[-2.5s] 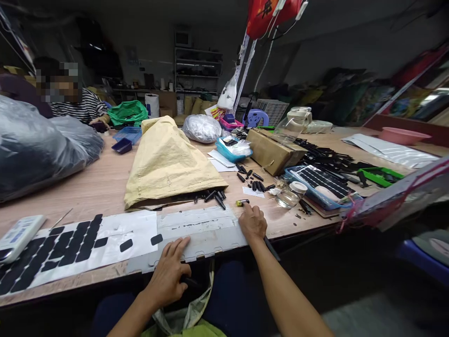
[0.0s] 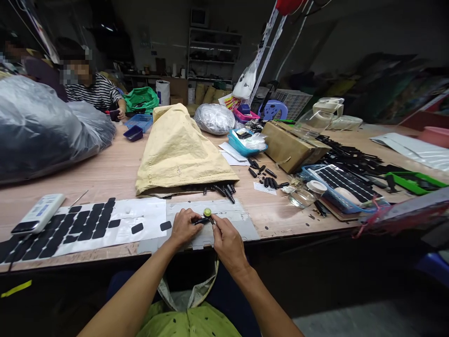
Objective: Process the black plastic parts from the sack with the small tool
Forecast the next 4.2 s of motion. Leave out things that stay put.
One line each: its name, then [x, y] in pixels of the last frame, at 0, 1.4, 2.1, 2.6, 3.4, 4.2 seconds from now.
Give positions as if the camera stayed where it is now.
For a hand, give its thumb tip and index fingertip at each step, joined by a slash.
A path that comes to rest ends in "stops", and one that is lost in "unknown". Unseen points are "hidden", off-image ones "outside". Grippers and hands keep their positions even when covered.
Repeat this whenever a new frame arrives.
small hammer with yellow-green tip: [218, 233] [260, 215] stops
black plastic part: [200, 221] [202, 223] [202, 224] [201, 225] [198, 263] hidden
left hand: [200, 224]/[202, 221] [201, 224]/[200, 223] [200, 226]/[200, 223] [201, 227]/[200, 225] [191, 261]/[198, 258] [220, 191]/[223, 191]
right hand: [217, 226]/[209, 214] [251, 202]/[252, 196] stops

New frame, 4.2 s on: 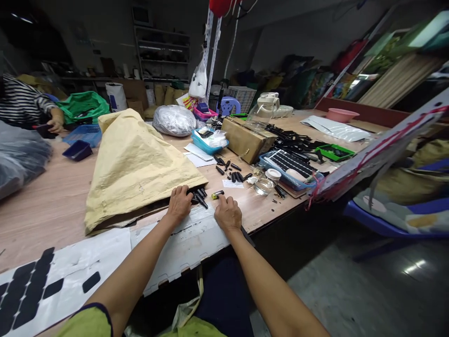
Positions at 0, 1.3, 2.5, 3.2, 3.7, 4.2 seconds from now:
small hammer with yellow-green tip: [231, 217] [187, 259] [239, 225] [237, 219] stops
left hand: [190, 201]/[193, 200] [172, 247]/[171, 243] [171, 248]/[171, 245] stops
right hand: [221, 205]/[220, 196] [183, 252]/[175, 238] [232, 215]/[229, 207] [230, 210]/[230, 202] stops

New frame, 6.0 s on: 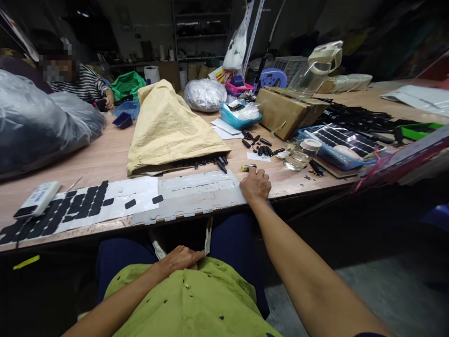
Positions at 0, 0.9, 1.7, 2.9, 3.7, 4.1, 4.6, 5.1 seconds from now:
small hammer with yellow-green tip: [257, 185] [259, 187] [216, 195] [218, 193] [231, 195] stops
left hand: [194, 264]/[199, 267] [199, 167]/[194, 170] [188, 199]/[187, 195] [188, 200]/[187, 196] [184, 242]/[187, 235] [178, 169]/[179, 168] [181, 157]/[178, 153] [186, 196]/[187, 188]
right hand: [249, 176]/[251, 171] [249, 176]/[251, 170] [207, 193]/[205, 186] [213, 189]/[209, 180] [221, 185]/[215, 177] stops

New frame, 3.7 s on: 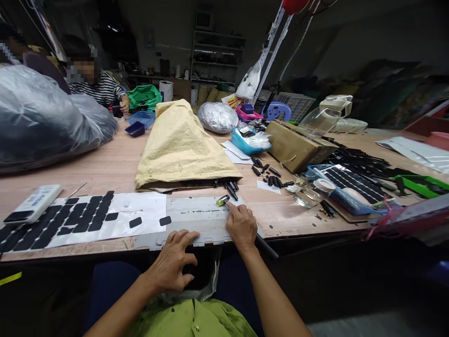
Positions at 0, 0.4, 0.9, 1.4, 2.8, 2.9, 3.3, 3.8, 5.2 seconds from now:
small hammer with yellow-green tip: [244, 226] [244, 225] [243, 224] [245, 225] [220, 230] [229, 225] [244, 229] stops
black plastic part: hidden hidden hidden [199, 217] [199, 218] [199, 218] [198, 266] hidden hidden
left hand: [191, 276]/[196, 268] [190, 188]/[190, 187] [194, 176]/[191, 171] [197, 221]/[198, 211] [195, 222]/[198, 219] [195, 222]/[198, 219] [192, 267]/[196, 259] [183, 190]/[184, 195] [192, 229]/[193, 225]
right hand: [233, 212]/[227, 203] [233, 212]/[227, 203] [233, 213]/[228, 202] [232, 211]/[230, 203] [219, 224]/[212, 214] [225, 218]/[220, 209] [234, 212]/[228, 205] stops

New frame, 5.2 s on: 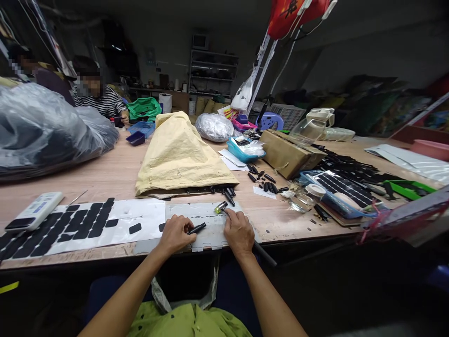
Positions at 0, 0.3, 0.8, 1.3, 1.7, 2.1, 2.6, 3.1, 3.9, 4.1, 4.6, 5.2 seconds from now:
small hammer with yellow-green tip: [242, 232] [229, 225] [213, 244] [236, 229] [247, 231] [247, 231] [248, 231] [247, 232] [215, 233] [212, 238] [226, 229] [239, 233]
black plastic part: [196, 228] [197, 227] [193, 229] [197, 230] [198, 266] hidden hidden hidden hidden hidden hidden hidden
black plastic part: hidden hidden hidden hidden hidden hidden hidden [193, 217] [196, 222] [193, 222] [196, 221] [194, 266]
left hand: [192, 234]/[192, 230] [194, 232]/[195, 229] [194, 231]/[197, 228] [194, 235]/[197, 232] [190, 270]/[197, 264] [189, 197]/[186, 199] [186, 189]/[182, 192] [193, 219]/[192, 217] [195, 225]/[197, 221] [195, 223]/[197, 221] [195, 224]/[197, 221] [191, 271]/[196, 264]
right hand: [230, 217]/[226, 209] [224, 219]/[219, 211] [211, 237]/[204, 226] [232, 221]/[226, 213] [234, 217]/[230, 210] [234, 217]/[230, 210] [233, 217]/[232, 210] [233, 217]/[232, 211] [213, 229]/[206, 217] [210, 231]/[202, 220] [221, 223]/[216, 214] [227, 218]/[221, 211]

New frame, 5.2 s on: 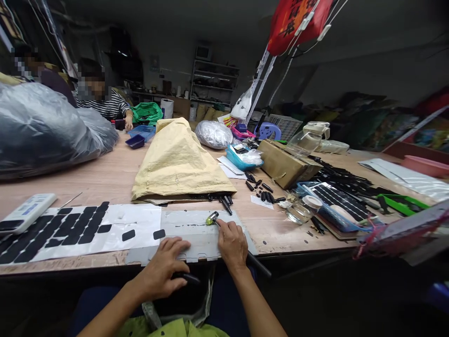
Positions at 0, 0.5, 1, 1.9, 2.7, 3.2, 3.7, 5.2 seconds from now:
small hammer with yellow-green tip: [235, 243] [236, 242] [235, 242] [210, 246] [219, 238] [237, 238] stops
black plastic part: hidden hidden hidden [188, 227] [189, 227] [188, 250] hidden hidden
left hand: [184, 283]/[190, 276] [222, 211]/[215, 208] [228, 205]/[221, 206] [188, 231]/[188, 227] [188, 231]/[188, 228] [188, 256]/[190, 250] [193, 213]/[195, 211] [190, 194]/[182, 198]
right hand: [223, 227]/[218, 220] [222, 230]/[218, 220] [221, 230]/[218, 220] [207, 236]/[201, 224] [216, 229]/[211, 219] [225, 223]/[221, 216] stops

